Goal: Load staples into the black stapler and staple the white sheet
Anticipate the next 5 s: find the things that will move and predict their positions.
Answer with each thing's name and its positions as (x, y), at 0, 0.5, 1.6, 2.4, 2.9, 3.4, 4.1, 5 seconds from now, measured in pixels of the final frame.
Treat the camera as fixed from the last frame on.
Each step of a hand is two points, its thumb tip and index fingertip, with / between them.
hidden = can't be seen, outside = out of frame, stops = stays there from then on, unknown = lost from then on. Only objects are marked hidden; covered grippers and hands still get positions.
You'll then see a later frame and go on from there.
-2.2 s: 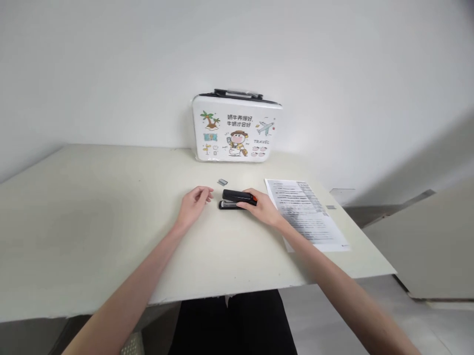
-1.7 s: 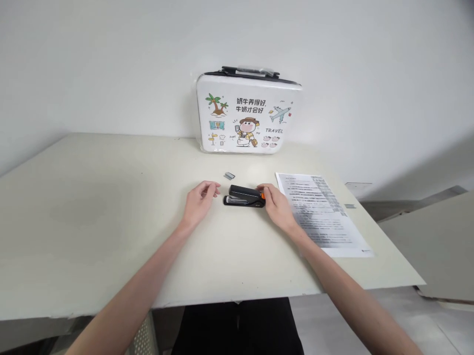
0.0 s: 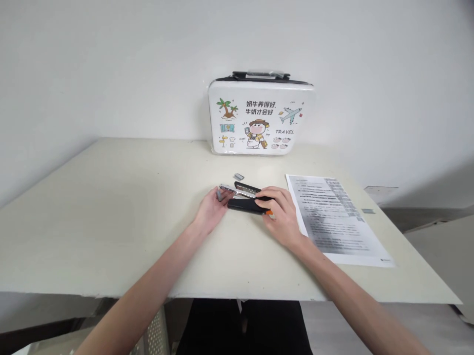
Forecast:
black stapler: (250, 199) (254, 196) (203, 175) (204, 171) stops
white printed sheet: (333, 217) (333, 217) (333, 217) (333, 217) (333, 217) (333, 217) (330, 216) (232, 256)
strip of staples: (220, 196) hidden (199, 198) (261, 199) (378, 216) (374, 217) stops
left hand: (221, 185)/(222, 192) (218, 190)/(225, 182) (199, 186)/(199, 196) (217, 182)/(235, 189) (224, 186)/(234, 190) (227, 187)/(236, 192) (242, 195)/(245, 200) (232, 221)/(234, 205)
right hand: (268, 207)/(255, 207) (267, 204)/(264, 200) (205, 180)/(211, 173) (262, 206)/(262, 203) (375, 215)/(379, 220) (386, 235)/(381, 231) (366, 241)/(362, 227) (258, 281)/(248, 264)

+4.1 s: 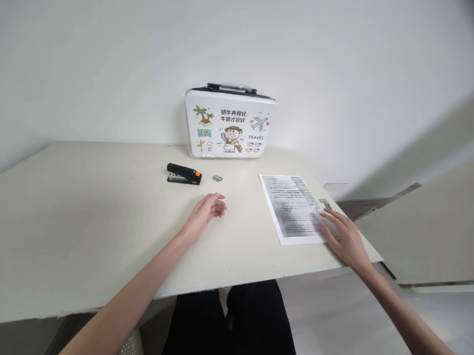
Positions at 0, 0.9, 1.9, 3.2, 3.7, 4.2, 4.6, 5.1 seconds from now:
black stapler: (184, 175) (184, 175) (180, 181) (260, 204) stops
white printed sheet: (295, 208) (214, 251) (186, 246) (174, 238) (175, 233) stops
left hand: (220, 194)/(224, 199) (213, 220)/(214, 206) (167, 208)/(161, 198) (192, 224)/(186, 202) (227, 217)/(224, 206) (249, 208)/(240, 208) (233, 211)/(227, 210) (217, 179)/(213, 175)
right hand: (323, 226)/(320, 215) (238, 271)/(228, 257) (190, 188)/(194, 176) (265, 209)/(264, 200) (276, 198)/(264, 201) (274, 197)/(264, 204) (264, 209)/(261, 204) (262, 209)/(259, 203)

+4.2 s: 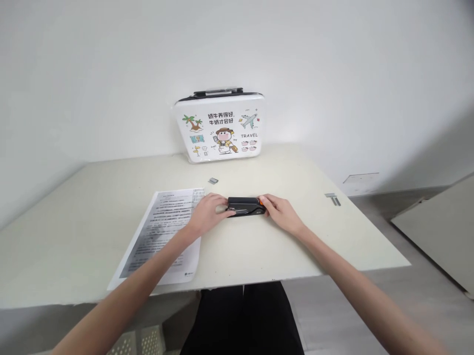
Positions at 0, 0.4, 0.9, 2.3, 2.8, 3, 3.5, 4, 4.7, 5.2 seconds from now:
strip of staples: (213, 180) (213, 180) (213, 180) (204, 176) (194, 186) (206, 193) (213, 210) (216, 212) (219, 222) hidden
left hand: (236, 209)/(230, 210) (219, 213)/(217, 213) (210, 182)/(207, 178) (205, 173)/(208, 177) (194, 177)/(199, 190) (207, 193)/(209, 201) (215, 211)/(215, 213) (217, 213)/(216, 213) (215, 225)/(214, 225) (234, 221)/(225, 220)
right hand: (261, 197)/(255, 204) (252, 209)/(252, 204) (251, 209)/(250, 203) (252, 210)/(252, 204) (252, 210)/(252, 204) (252, 210)/(252, 205) (252, 210)/(252, 205) (252, 210)/(253, 204) (253, 213)/(253, 207) (252, 214)/(254, 207)

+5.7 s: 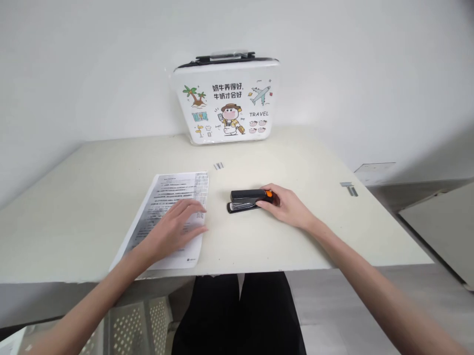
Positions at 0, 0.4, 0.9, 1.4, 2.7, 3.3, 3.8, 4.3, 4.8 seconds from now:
black stapler: (250, 200) (246, 209) (250, 216) (254, 221) (239, 223) (239, 223) (235, 224) (238, 222) (263, 224)
white printed sheet: (167, 219) (166, 232) (198, 232) (201, 238) (209, 236) (210, 237) (207, 239) (209, 236) (203, 239)
left hand: (206, 227)/(206, 215) (179, 272)/(194, 247) (207, 276)/(233, 255) (225, 278)/(229, 239) (242, 241)/(241, 206) (243, 240)/(240, 207) (241, 237)/(239, 208) (241, 236)/(241, 208) (237, 241)/(239, 209)
right hand: (258, 203)/(259, 196) (255, 210)/(255, 204) (258, 221)/(259, 214) (257, 208)/(255, 206) (229, 203)/(226, 200) (232, 205)/(228, 201) (230, 209)/(223, 197) (229, 204)/(226, 198) (262, 232)/(261, 220)

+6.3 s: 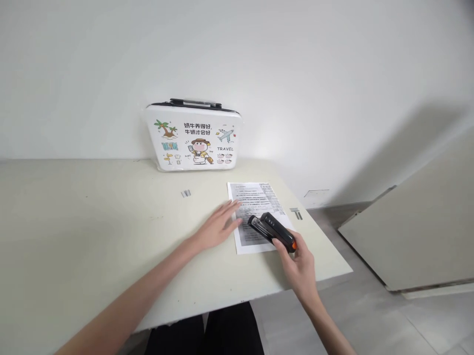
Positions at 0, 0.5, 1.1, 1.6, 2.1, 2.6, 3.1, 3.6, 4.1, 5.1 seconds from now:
black stapler: (273, 232) (204, 217) (184, 221) (185, 221) (189, 218) (182, 219) (192, 210) (197, 206) (198, 205) (151, 201)
left hand: (242, 221)/(243, 204) (157, 200)/(163, 203) (153, 200)/(159, 205) (126, 196)/(132, 196) (154, 196)/(162, 204) (159, 205)/(170, 206) (154, 204)/(158, 205) (157, 209)/(166, 197) (166, 213)/(174, 204) (124, 204)/(129, 209)
right hand: (277, 241)/(279, 233) (203, 221)/(208, 216) (192, 212)/(189, 218) (196, 209)/(195, 219) (189, 223)/(193, 217) (196, 220)/(180, 223) (201, 215)/(194, 211) (201, 211)/(202, 207) (198, 211)/(203, 206) (149, 203)/(154, 197)

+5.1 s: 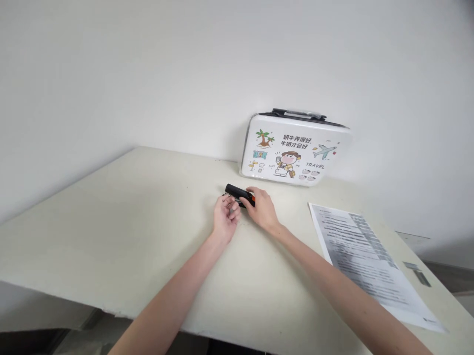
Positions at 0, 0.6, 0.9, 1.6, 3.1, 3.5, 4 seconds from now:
white printed sheet: (362, 259) (362, 259) (362, 259) (362, 259) (362, 252) (341, 270) (280, 285)
strip of staples: hidden (269, 226) (386, 254) (451, 286) (446, 286) stops
left hand: (230, 194)/(233, 200) (252, 195)/(267, 204) (255, 189)/(267, 199) (272, 198)/(275, 199) (287, 237)/(265, 232) (285, 232)/(266, 233) (287, 230)/(284, 230)
right hand: (243, 197)/(245, 192) (268, 233)/(267, 222) (382, 261)/(380, 248) (454, 292)/(456, 279) (354, 239)/(351, 221) (336, 253)/(337, 228) (278, 264)/(280, 234)

